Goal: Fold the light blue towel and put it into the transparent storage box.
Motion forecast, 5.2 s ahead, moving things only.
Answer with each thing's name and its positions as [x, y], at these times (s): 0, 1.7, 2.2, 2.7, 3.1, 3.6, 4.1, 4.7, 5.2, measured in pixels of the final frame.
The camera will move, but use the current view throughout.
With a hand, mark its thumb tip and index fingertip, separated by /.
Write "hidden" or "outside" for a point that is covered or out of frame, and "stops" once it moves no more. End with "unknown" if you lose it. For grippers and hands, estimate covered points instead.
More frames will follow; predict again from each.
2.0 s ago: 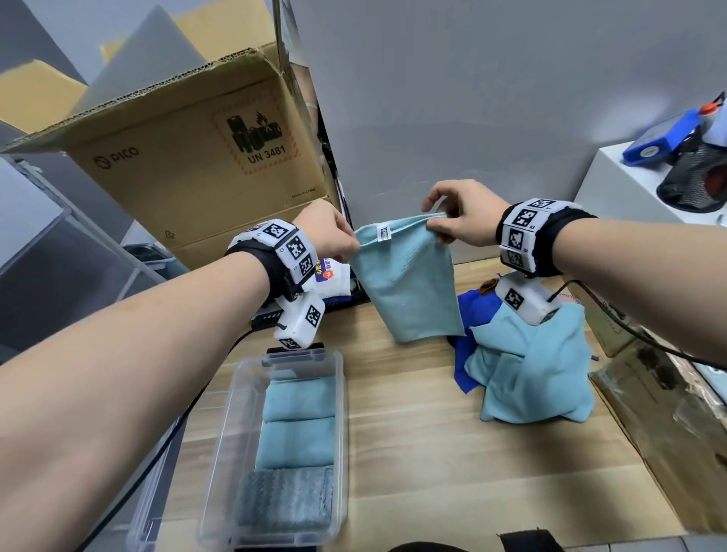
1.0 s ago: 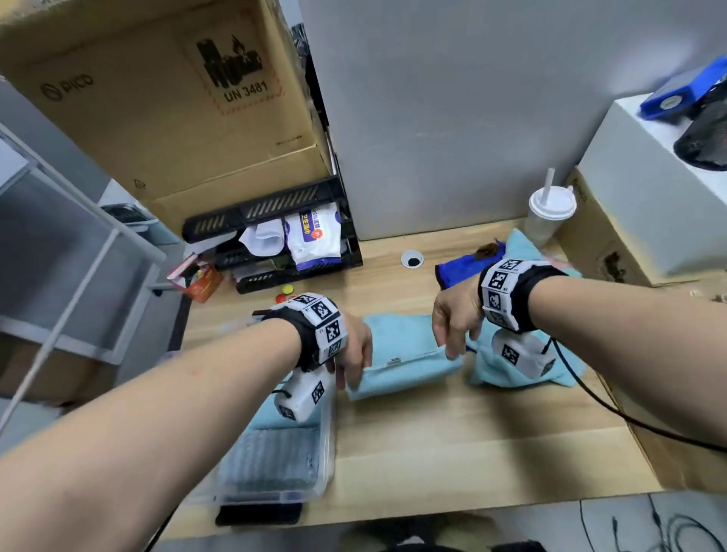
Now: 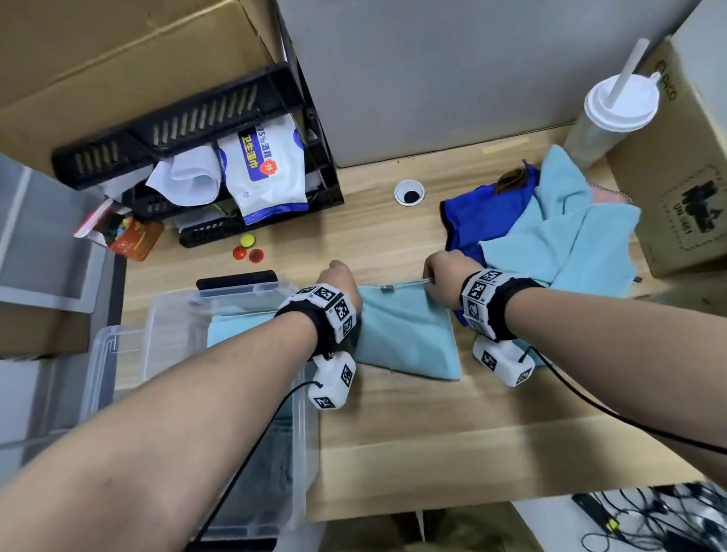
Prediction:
light blue towel: [407, 330] [408, 344] [412, 346] [404, 331] [406, 335] [415, 335] [419, 340] [423, 361] [397, 319]
left hand: [345, 297]/[335, 276] [360, 311]/[348, 300] [359, 314]/[351, 294] [377, 392]/[385, 351] [379, 360]/[378, 362] [377, 321]/[371, 308] [408, 326]/[395, 311] [410, 347]/[403, 325] [379, 275]/[365, 283]
right hand: [437, 282]/[430, 283] [432, 326]/[401, 294] [427, 338]/[410, 302] [446, 408]/[424, 349] [437, 351]/[434, 347] [448, 324]/[452, 322] [455, 338]/[448, 317] [451, 354]/[443, 331] [423, 321]/[433, 314]

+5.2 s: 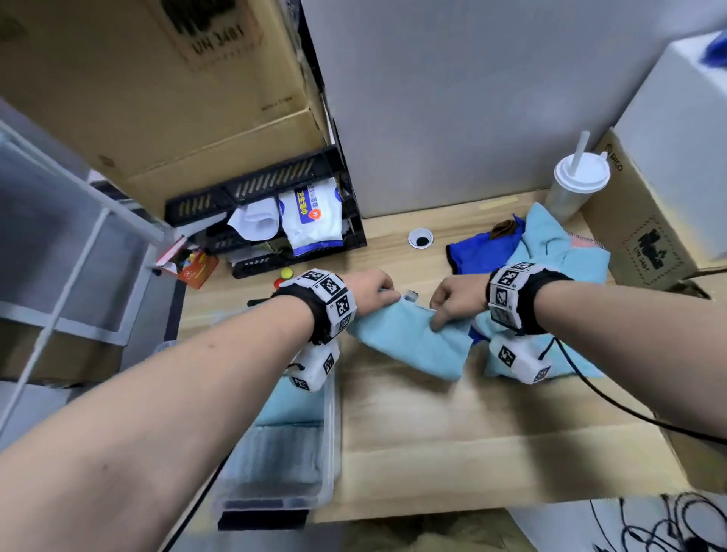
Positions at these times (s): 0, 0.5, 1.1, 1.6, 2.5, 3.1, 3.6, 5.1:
light blue towel: [411, 338] [291, 335] [290, 391] [295, 400] [287, 402] stops
light blue towel: [562, 264] [562, 264] [562, 264] [562, 264] [562, 264] [542, 303] [512, 323] [438, 280]
left hand: [398, 293]/[387, 301] [269, 289]/[265, 302] [257, 370]/[258, 364] [251, 376]/[259, 371] [316, 277]/[311, 281] [430, 306]/[425, 308] [449, 295]/[455, 255] [401, 250]/[395, 237]
right hand: [433, 330]/[440, 324] [314, 335]/[316, 336] [301, 371]/[302, 364] [309, 382]/[312, 375] [371, 281]/[370, 292] [543, 328]/[548, 315] [481, 295]/[491, 291] [441, 260]/[462, 261]

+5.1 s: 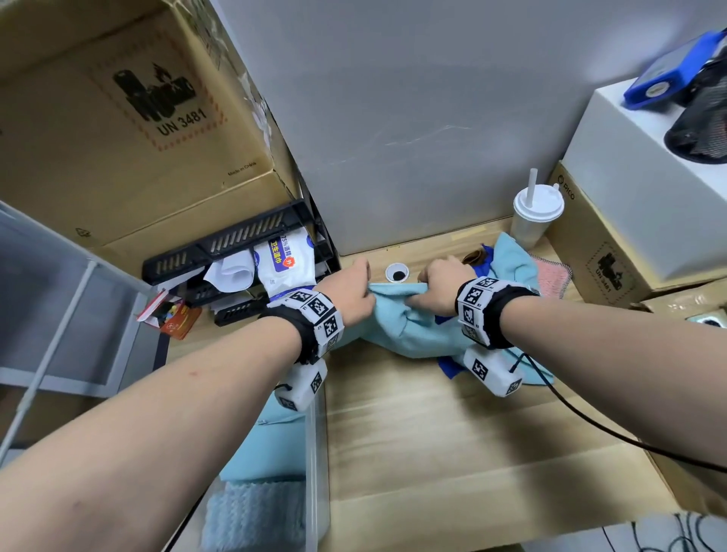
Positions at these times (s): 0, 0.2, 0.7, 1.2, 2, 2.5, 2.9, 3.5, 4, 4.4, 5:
light blue towel: [403, 322] [406, 322] [397, 311] [387, 306] [389, 317] [383, 319] [357, 268] [366, 298] [357, 289] [349, 304] [351, 256]
left hand: [370, 292]/[363, 281] [346, 294]/[347, 288] [347, 285]/[331, 295] [383, 278]/[378, 288] [391, 290]/[384, 303] [358, 290]/[351, 297] [321, 220]/[312, 238] [369, 251]/[360, 221] [310, 206]/[313, 205] [244, 279]/[249, 274] [266, 314]/[278, 282]
right hand: [410, 299]/[429, 299] [423, 289]/[434, 292] [455, 271]/[458, 275] [381, 283]/[387, 283] [383, 275]/[378, 288] [418, 254]/[414, 253] [414, 194]/[393, 199] [377, 237]/[366, 226] [393, 305]/[405, 286] [432, 308]/[440, 291] [395, 184]/[397, 187]

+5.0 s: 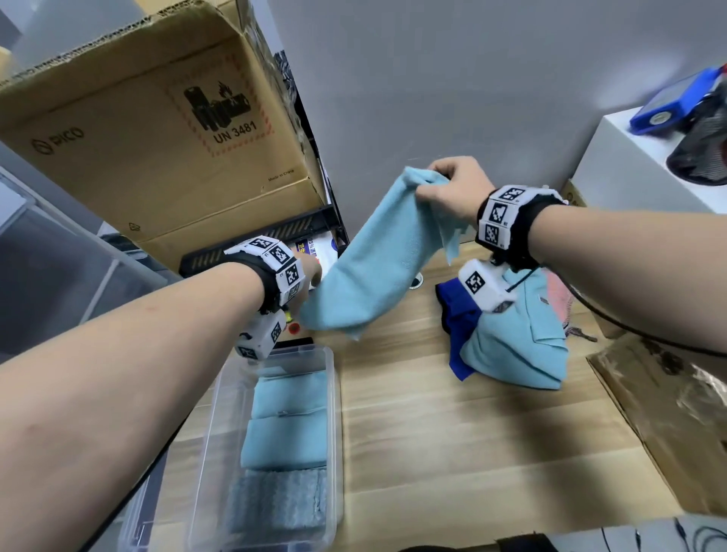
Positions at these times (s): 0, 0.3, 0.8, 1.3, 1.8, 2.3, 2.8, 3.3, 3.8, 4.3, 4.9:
light blue towel: [381, 256] [415, 280] [410, 302] [406, 303] [404, 303] [381, 285] [386, 289] [384, 286] [391, 292] [388, 297] [382, 303]
left hand: [296, 308]/[306, 280] [380, 254]/[370, 254] [378, 257]/[375, 254] [378, 255]/[369, 256] [370, 258]/[368, 256] [359, 241]/[359, 236] [363, 236]/[364, 229] [353, 243]/[351, 239] [353, 245]/[361, 242] [401, 253]/[372, 261] [382, 253]/[367, 259]
right hand: [422, 193]/[423, 196] [393, 245]/[391, 240] [396, 271]/[390, 246] [394, 272]/[385, 251] [392, 277]/[388, 257] [385, 305]/[394, 252] [371, 291]/[393, 241] [408, 277]/[404, 247] [408, 268]/[410, 258] [410, 263]/[409, 261] [399, 254]/[399, 258]

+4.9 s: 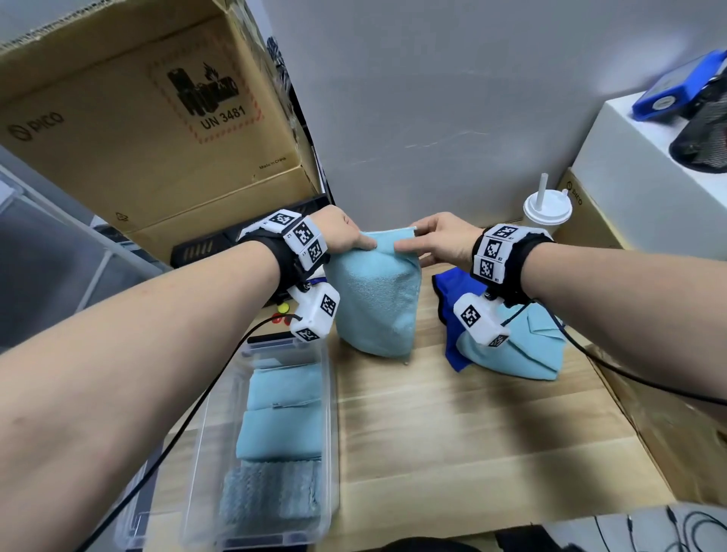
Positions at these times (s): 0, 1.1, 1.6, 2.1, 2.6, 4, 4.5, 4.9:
light blue towel: [377, 294] [393, 277] [376, 260] [385, 273] [403, 378] [410, 367] [409, 371] [407, 372]
left hand: [377, 243]/[361, 249] [337, 218]/[323, 229] [326, 226]/[322, 227] [324, 252]/[320, 226] [350, 405]/[358, 394] [373, 334]/[372, 341] [394, 387]/[382, 388] unknown
right hand: [394, 244]/[394, 248] [416, 215]/[421, 211] [413, 214]/[418, 207] [427, 223]/[413, 205] [455, 375]/[441, 369] [424, 333]/[415, 330] [420, 355]/[394, 347] [421, 357]/[396, 350]

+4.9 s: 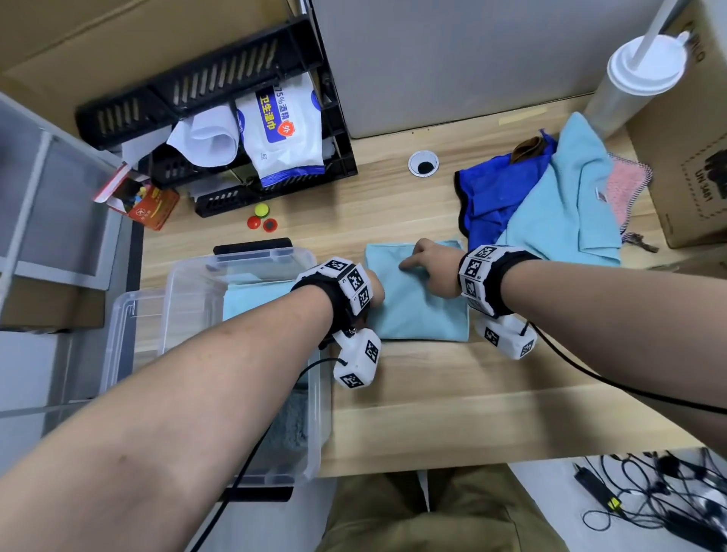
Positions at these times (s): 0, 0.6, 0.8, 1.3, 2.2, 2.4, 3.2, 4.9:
light blue towel: [415, 294] [417, 299] [418, 300] [416, 294] [420, 293] [419, 294] [410, 285] [417, 316]
right hand: [433, 277]/[402, 268] [438, 309]/[418, 281] [429, 323]/[427, 298] [430, 285]/[433, 262] [444, 261]/[443, 246] [449, 261]/[444, 253] [441, 361]/[427, 305] [422, 297]/[441, 292]

